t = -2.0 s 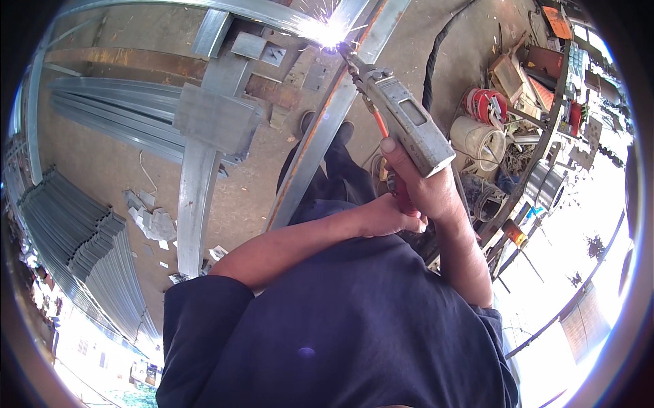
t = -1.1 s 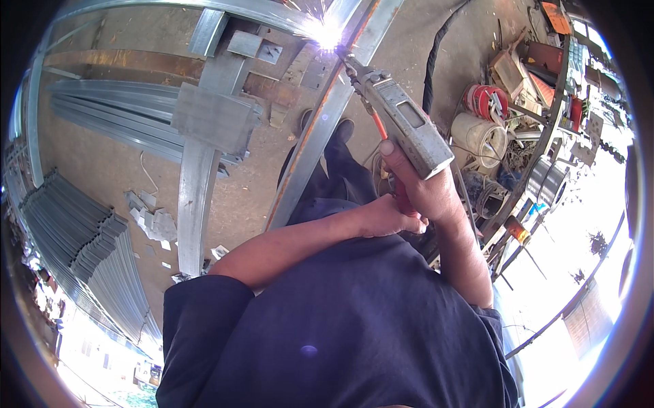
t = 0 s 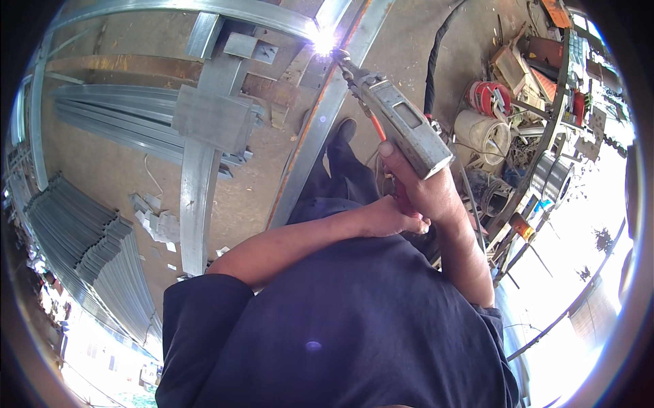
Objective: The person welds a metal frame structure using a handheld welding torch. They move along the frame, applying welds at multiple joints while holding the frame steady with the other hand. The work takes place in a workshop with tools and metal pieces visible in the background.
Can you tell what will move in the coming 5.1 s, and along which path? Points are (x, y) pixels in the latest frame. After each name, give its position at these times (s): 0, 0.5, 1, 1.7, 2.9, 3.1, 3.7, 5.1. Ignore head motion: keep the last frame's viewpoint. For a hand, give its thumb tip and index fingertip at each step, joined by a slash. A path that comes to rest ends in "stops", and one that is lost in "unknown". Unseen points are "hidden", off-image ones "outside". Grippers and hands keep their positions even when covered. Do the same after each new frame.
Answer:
silver handheld welding torch with red-wrapped grip: (403, 122) (405, 128) (404, 126) (401, 124) (492, 28) hidden hidden outside
left hand: (424, 230)/(424, 228) (425, 233)/(424, 231) (425, 231)/(422, 230) (422, 230)/(422, 229) (489, 148)/(484, 137) (493, 84)/(477, 63) (344, 89)/(350, 91) (364, 103)/(356, 101)
right hand: (379, 152)/(393, 112) (388, 155)/(394, 136) (385, 156)/(396, 116) (382, 153)/(397, 108) (508, 58)/(485, 39) outside unknown

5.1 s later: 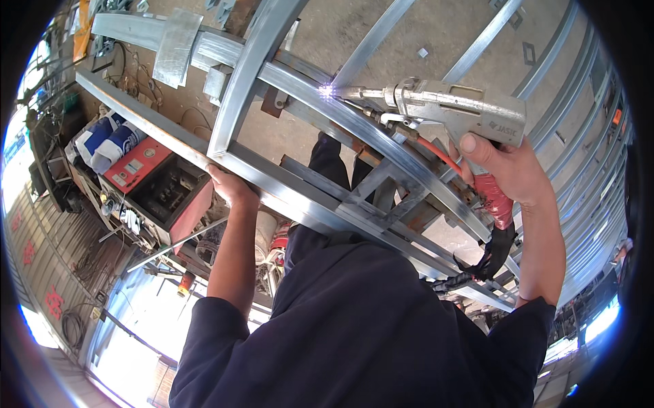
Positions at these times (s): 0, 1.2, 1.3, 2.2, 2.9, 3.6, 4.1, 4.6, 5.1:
silver handheld welding torch with red-wrapped grip: (455, 109) (462, 121) (462, 122) (495, 173) (496, 173) (498, 177) (498, 182) (498, 187) (493, 187)
left hand: (209, 165)/(221, 152) (207, 165)/(219, 153) (207, 164)/(219, 152) (205, 160)/(221, 154) (203, 162)/(222, 154) (203, 161)/(221, 153) (203, 160)/(222, 152) (203, 157)/(221, 149) (201, 154)/(222, 149)
right hand: (461, 140)/(451, 123) (462, 153)/(453, 138) (463, 156)/(455, 141) (497, 203)/(489, 183) (493, 204)/(487, 181) (497, 210)/(487, 189) (498, 214)/(490, 191) (500, 213)/(488, 199) (492, 216)/(483, 196)

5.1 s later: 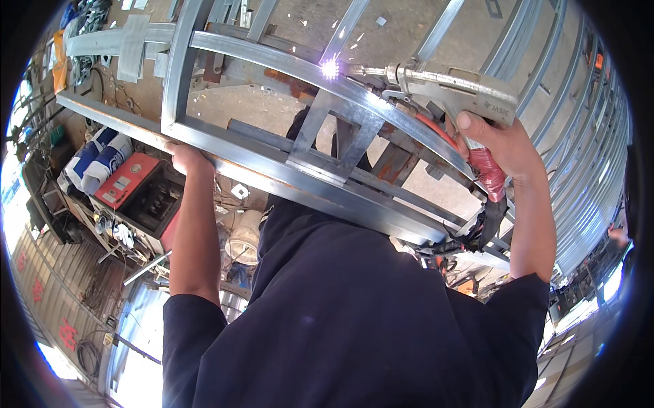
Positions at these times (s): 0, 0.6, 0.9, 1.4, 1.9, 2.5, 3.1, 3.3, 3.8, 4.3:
silver handheld welding torch with red-wrapped grip: (453, 91) (496, 124) (494, 124) (493, 123) (495, 125) (497, 129) (495, 122) (495, 121) (489, 123) (491, 127)
right hand: (458, 118)/(449, 112) (503, 150)/(493, 137) (500, 152)/(489, 136) (498, 152)/(485, 130) (501, 153)/(487, 135) (502, 158)/(487, 135) (505, 151)/(487, 135) (504, 151)/(484, 135) (499, 154)/(480, 134) (498, 160)/(483, 140)

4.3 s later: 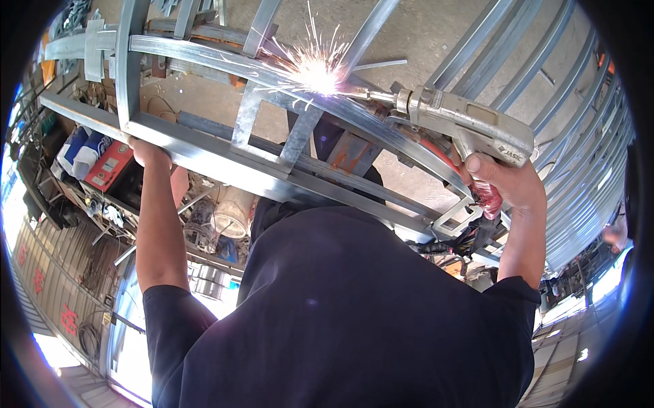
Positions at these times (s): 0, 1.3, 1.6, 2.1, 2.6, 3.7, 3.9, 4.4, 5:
silver handheld welding torch with red-wrapped grip: (466, 120) (474, 129) (469, 127) (469, 126) (483, 130) (466, 127) stops
right hand: (467, 164)/(457, 134) (480, 168)/(467, 130) (474, 170)/(461, 137) (473, 169)/(459, 136) (489, 172)/(472, 132) (467, 172)/(458, 135) (465, 170)/(459, 131) (467, 168)/(460, 130) (469, 170)/(464, 133)

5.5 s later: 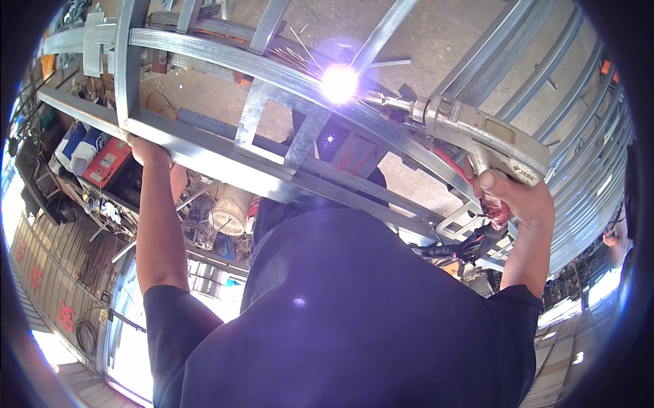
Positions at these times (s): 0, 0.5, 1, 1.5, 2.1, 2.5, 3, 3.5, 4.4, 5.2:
silver handheld welding torch with red-wrapped grip: (479, 133) (491, 139) (485, 139) (485, 140) (485, 140) (510, 159) (351, 206) (294, 168) (303, 167) (336, 209)
left hand: (127, 132)/(145, 120) (127, 130)/(143, 117) (128, 130)/(144, 118) (127, 131)/(143, 117) (127, 130)/(143, 117) (130, 130)/(146, 117) (134, 122)/(152, 114) (136, 120)/(155, 108) stops
right hand: (482, 180)/(471, 139) (496, 183)/(481, 146) (489, 181)/(481, 150) (488, 181)/(478, 148) (488, 179)/(479, 150) (505, 215)/(494, 163) (359, 238)/(368, 187) (315, 195)/(299, 161) (316, 193)/(306, 158) (340, 225)/(343, 204)

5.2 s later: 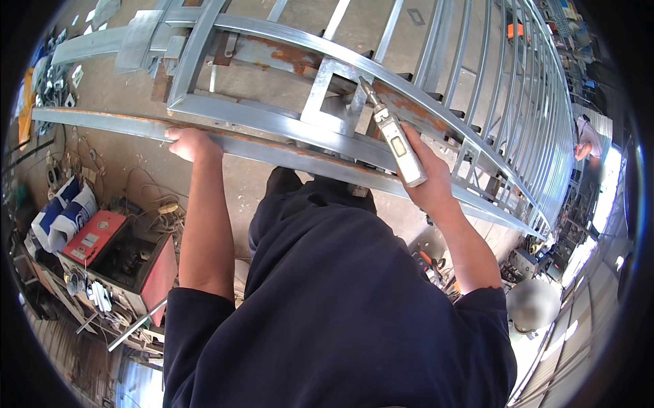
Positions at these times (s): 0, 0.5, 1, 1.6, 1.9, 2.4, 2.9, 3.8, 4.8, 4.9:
silver handheld welding torch with red-wrapped grip: (396, 143) (394, 137) (397, 136) (405, 139) (435, 165) (392, 105) (379, 108) (384, 108) (418, 130) (418, 130)
left hand: (166, 131)/(180, 136) (165, 131)/(180, 136) (166, 131)/(177, 134) (166, 132)/(180, 134) (165, 131)/(180, 134) (171, 137)/(179, 150) (170, 141)/(180, 155) stops
right hand: (400, 166)/(405, 124) (397, 162)/(405, 120) (398, 164)/(407, 118) (408, 164)/(414, 123) (434, 189)/(435, 144) (409, 138)/(392, 122) (399, 137)/(384, 129) (401, 138)/(389, 129) (433, 156)/(419, 143) (433, 156)/(418, 143)

